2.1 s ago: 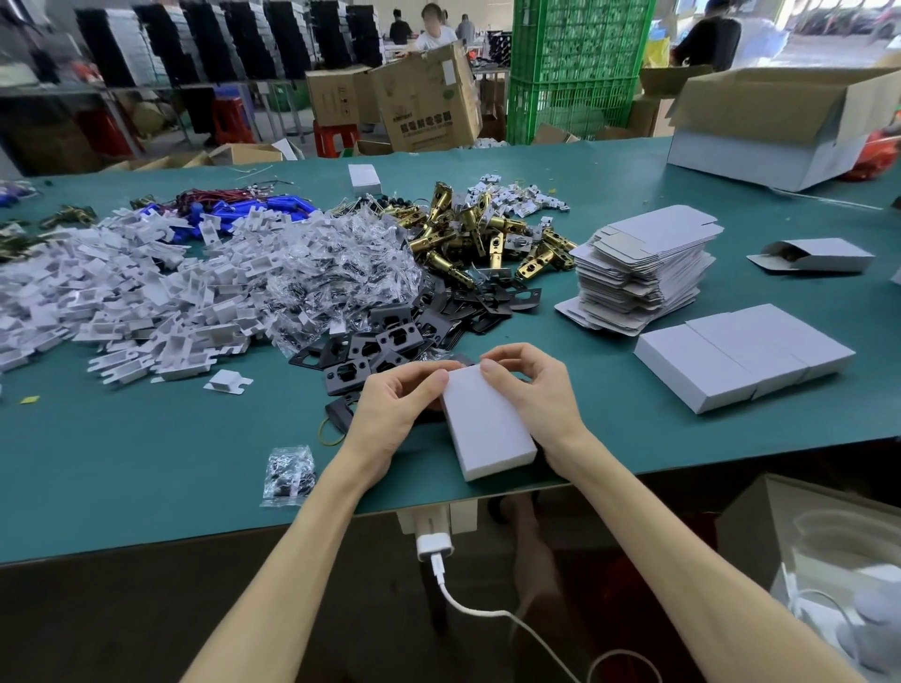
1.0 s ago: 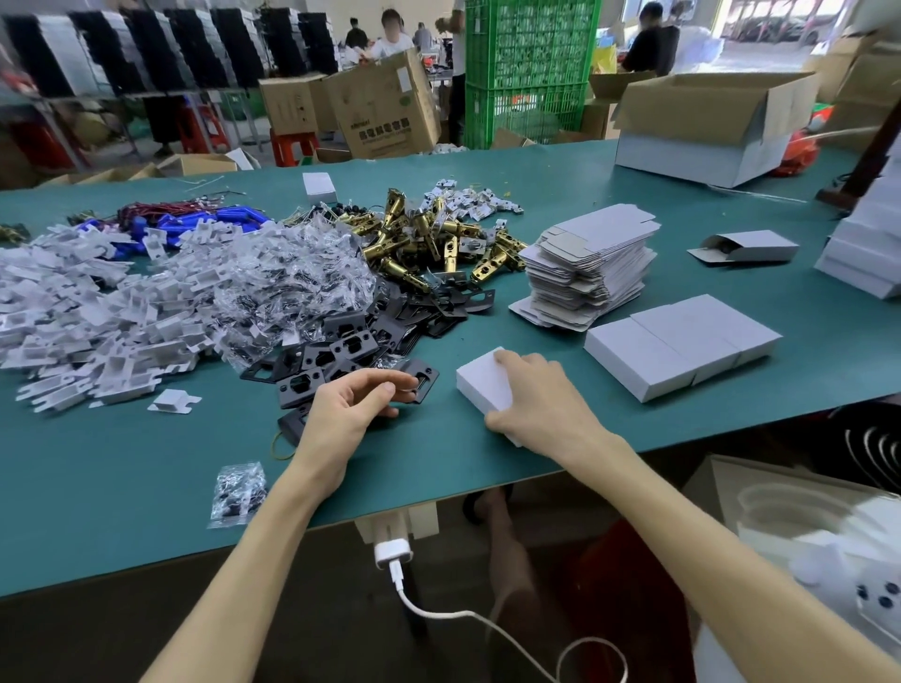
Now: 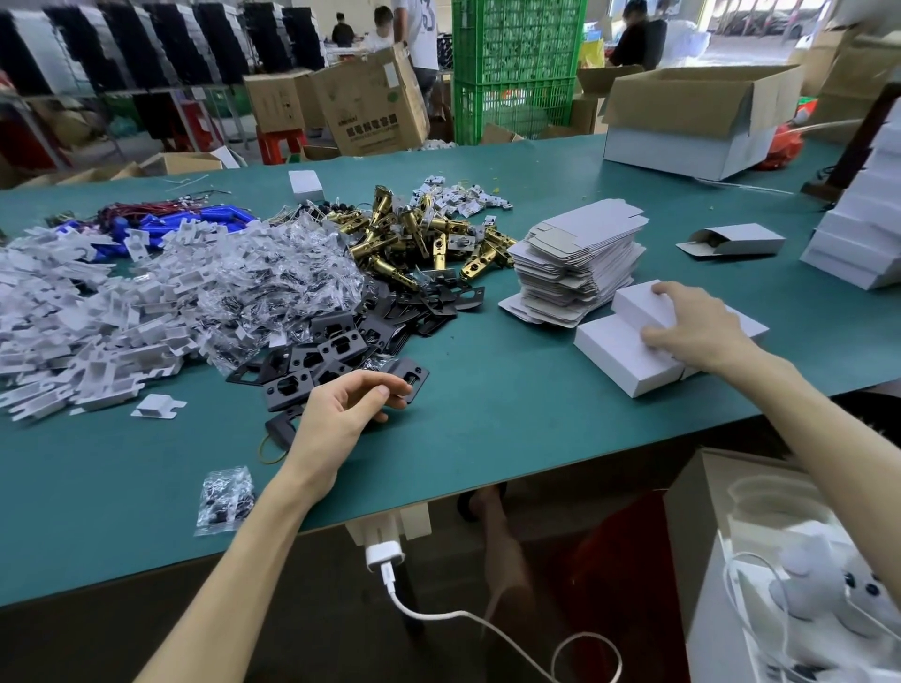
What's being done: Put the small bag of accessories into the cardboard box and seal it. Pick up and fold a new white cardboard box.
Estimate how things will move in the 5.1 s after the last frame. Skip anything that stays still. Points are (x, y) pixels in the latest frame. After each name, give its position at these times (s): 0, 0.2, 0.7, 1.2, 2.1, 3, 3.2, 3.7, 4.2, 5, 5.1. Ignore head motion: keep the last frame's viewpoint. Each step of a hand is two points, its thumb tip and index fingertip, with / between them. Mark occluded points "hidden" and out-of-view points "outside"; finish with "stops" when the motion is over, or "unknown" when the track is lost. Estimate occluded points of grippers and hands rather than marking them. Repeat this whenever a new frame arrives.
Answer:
white folding carton with open flaps: (588, 223) (588, 223) (588, 223) (588, 223) (573, 220) (391, 356) (399, 355) (402, 351) (400, 350) (396, 356) (397, 357)
left hand: (382, 391)/(402, 386) (382, 391)/(402, 386) (383, 391)/(402, 387) (375, 386)/(393, 382) (378, 387)/(395, 383) (354, 368)/(377, 380) (358, 371)/(378, 368) (382, 368)/(393, 367) (387, 368)/(393, 361) (388, 371)/(401, 357) (393, 375)/(401, 356)
right hand: (645, 335)/(657, 291) (652, 336)/(664, 291) (640, 327)/(660, 282) (547, 266)/(581, 243) (583, 228)/(570, 223) (372, 454)/(421, 325) (391, 425)/(439, 328) (418, 412)/(430, 331) (420, 411)/(428, 329) (418, 404)/(421, 337) (415, 412)/(418, 339)

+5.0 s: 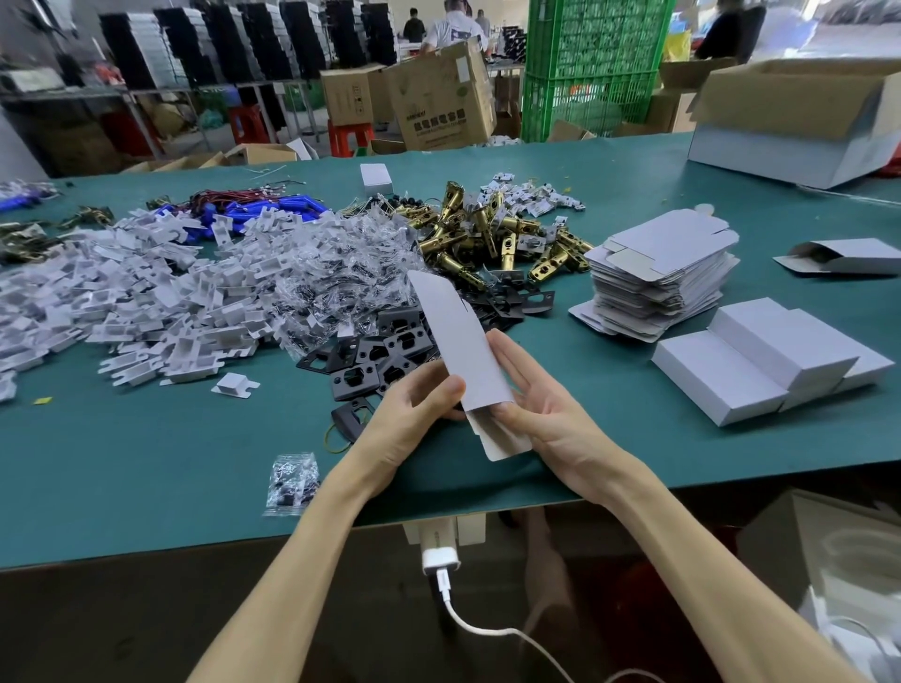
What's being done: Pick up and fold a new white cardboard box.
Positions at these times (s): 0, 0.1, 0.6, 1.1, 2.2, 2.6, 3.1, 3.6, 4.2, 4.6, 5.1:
white folding carton with open flaps: (467, 359) (468, 360) (464, 375) (464, 383) (463, 404) (473, 409) (477, 422) (480, 411) (489, 428) (473, 413) (427, 325)
left hand: (461, 375)/(470, 360) (466, 380)/(470, 359) (471, 392)/(472, 365) (447, 369)/(463, 370) (415, 349)/(457, 351) (439, 365)/(448, 359) (457, 379)/(445, 370) (445, 368)/(459, 349) (449, 377)/(467, 395) (428, 363)/(447, 378) (389, 359)/(386, 338)
right hand: (487, 411)/(492, 341) (483, 419)/(488, 342) (480, 390)/(478, 343) (480, 402)/(478, 346) (465, 386)/(463, 356) (464, 390)/(464, 351) (494, 388)/(480, 385) (490, 373)/(493, 340) (499, 374)/(493, 381) (481, 379)/(484, 357) (500, 372)/(516, 352)

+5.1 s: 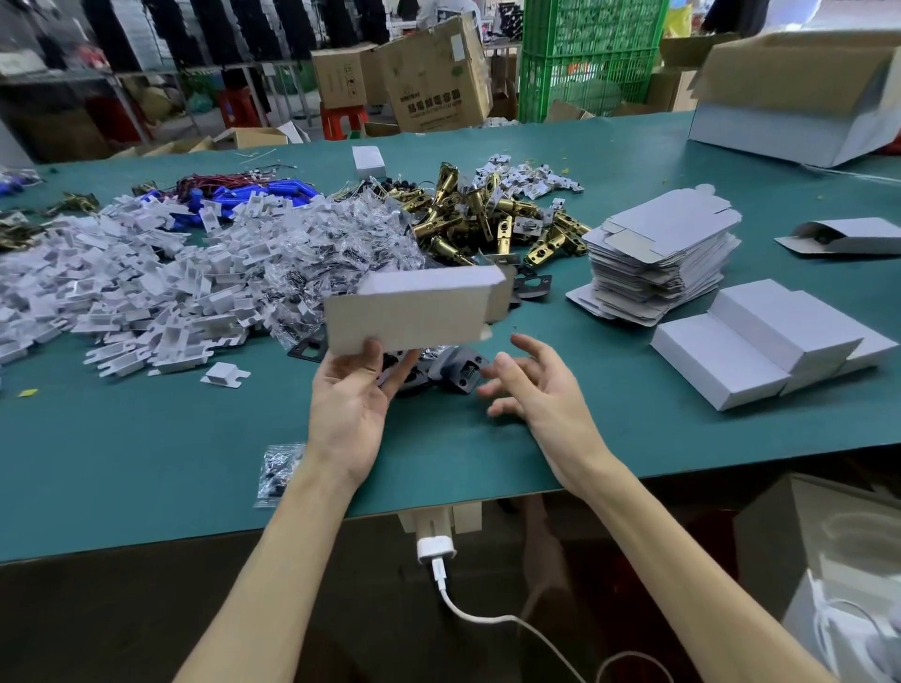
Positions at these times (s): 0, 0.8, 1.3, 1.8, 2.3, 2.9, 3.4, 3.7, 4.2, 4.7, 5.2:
white folding carton with open flaps: (420, 310) (476, 351) (474, 355) (476, 357) (479, 357) (476, 354) (477, 355) (473, 351) (472, 356) (467, 354) (480, 340)
left hand: (381, 346)/(377, 325) (460, 389)/(463, 354) (464, 403)/(466, 358) (460, 394)/(449, 369) (461, 393)/(460, 377) (462, 393)/(467, 373) (455, 382)/(467, 374) (458, 392)/(468, 370) (451, 382)/(464, 381) (445, 356)/(442, 341) (431, 349)/(422, 352)
right hand: (495, 358)/(512, 338) (472, 379)/(487, 347) (484, 372)/(487, 356) (483, 373)/(490, 356) (492, 364)/(497, 351) (486, 372)/(490, 349) (483, 379)/(490, 358) (497, 360)/(486, 354) (479, 367)/(485, 361) (473, 379)/(475, 369) (472, 373)/(534, 298)

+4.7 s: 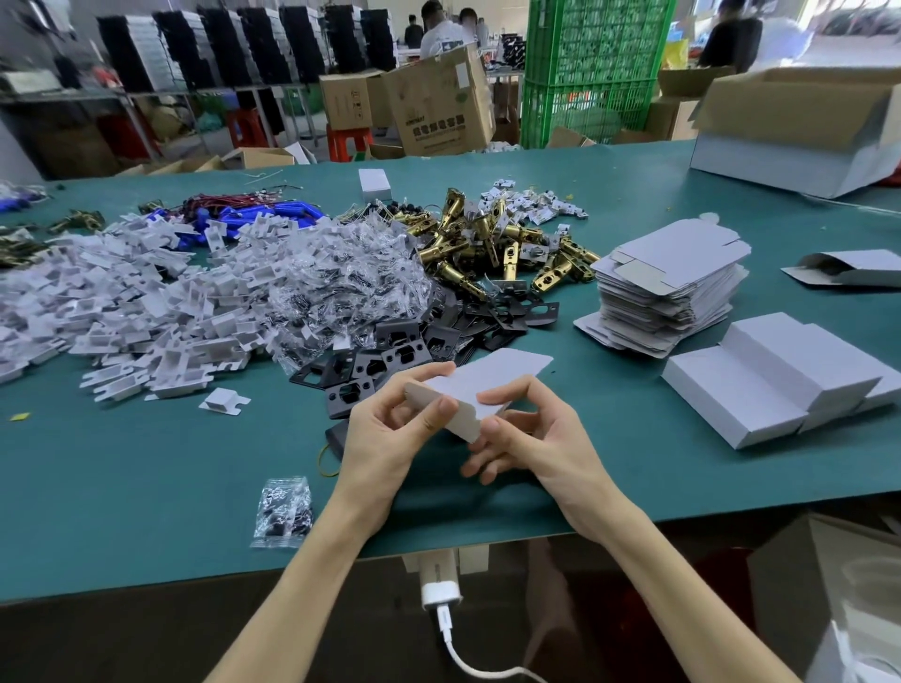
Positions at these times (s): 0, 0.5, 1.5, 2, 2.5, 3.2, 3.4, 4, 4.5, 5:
white folding carton with open flaps: (477, 389) (490, 374) (498, 369) (492, 364) (492, 363) (486, 355) (478, 355) (468, 354) stops
left hand: (455, 392)/(451, 373) (440, 383)/(430, 385) (442, 390)/(461, 372) (459, 399)/(453, 356) (464, 405)/(453, 353) (439, 386)/(460, 367) (441, 389)/(441, 348) (472, 419)/(478, 384) (463, 411)/(463, 388) (464, 412)/(462, 386)
right hand: (483, 415)/(484, 404) (482, 408)/(545, 331) (494, 391)/(514, 370) (461, 438)/(492, 358) (469, 435)/(486, 369) (472, 430)/(486, 364) (478, 419)/(516, 338) (493, 405)/(505, 342) (487, 412)/(502, 342) (479, 429)/(495, 347)

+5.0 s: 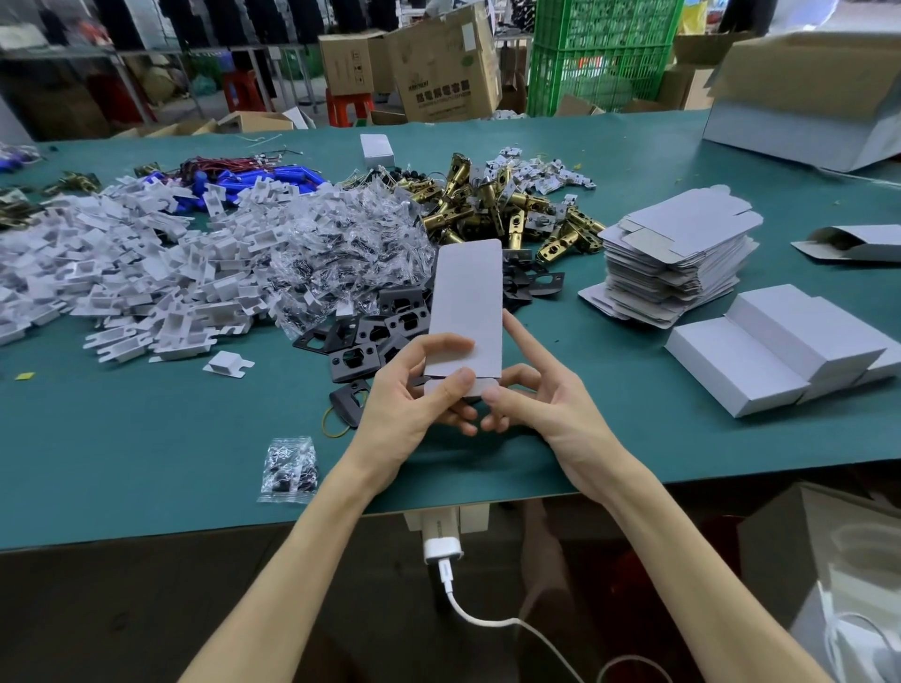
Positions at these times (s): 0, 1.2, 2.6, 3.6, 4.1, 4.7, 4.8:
right hand: (483, 392)/(500, 312) (491, 372)/(496, 324) (493, 371)/(490, 339) (491, 368)/(472, 344) stops

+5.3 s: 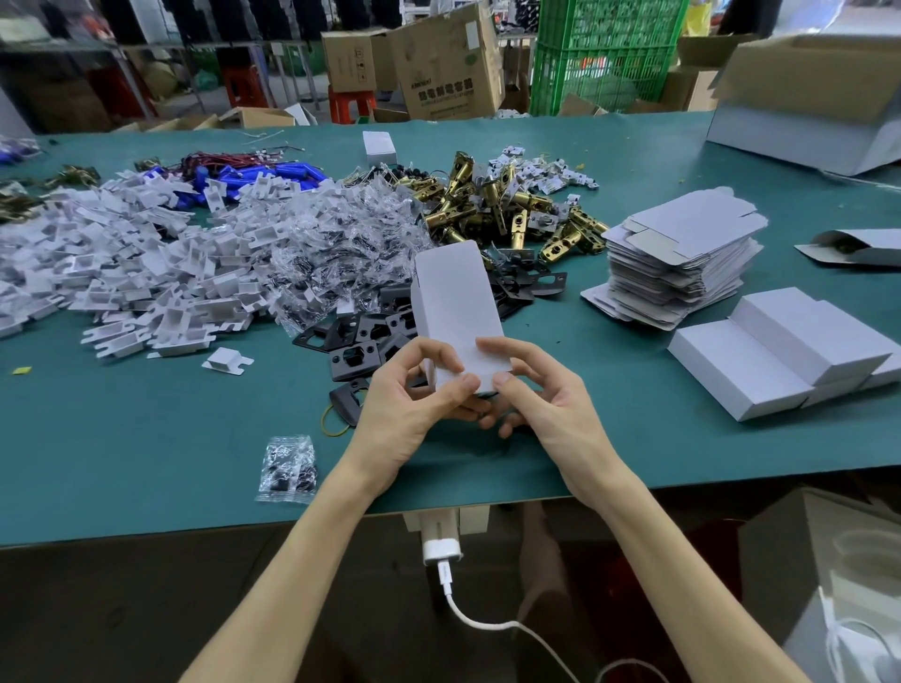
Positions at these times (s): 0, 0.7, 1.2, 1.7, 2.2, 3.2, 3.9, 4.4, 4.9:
white folding carton with open flaps: (459, 318) (457, 325) (503, 335) (517, 345) (514, 347) (470, 342) (455, 328) (499, 354) (514, 328)
left hand: (474, 377)/(457, 369) (461, 364)/(435, 310) (484, 387)/(466, 325) (495, 378)/(470, 298) (496, 383)/(450, 296) (398, 340)/(398, 336) (397, 343)/(418, 339) (430, 338)/(436, 316) (483, 384)/(470, 351)
right hand: (495, 376)/(482, 345) (480, 382)/(486, 346) (509, 346)/(548, 309) (512, 341)/(525, 320) (517, 338)/(540, 318) (508, 358)/(515, 357) (491, 381)/(508, 327) (494, 382)/(530, 327) (500, 370)/(507, 359)

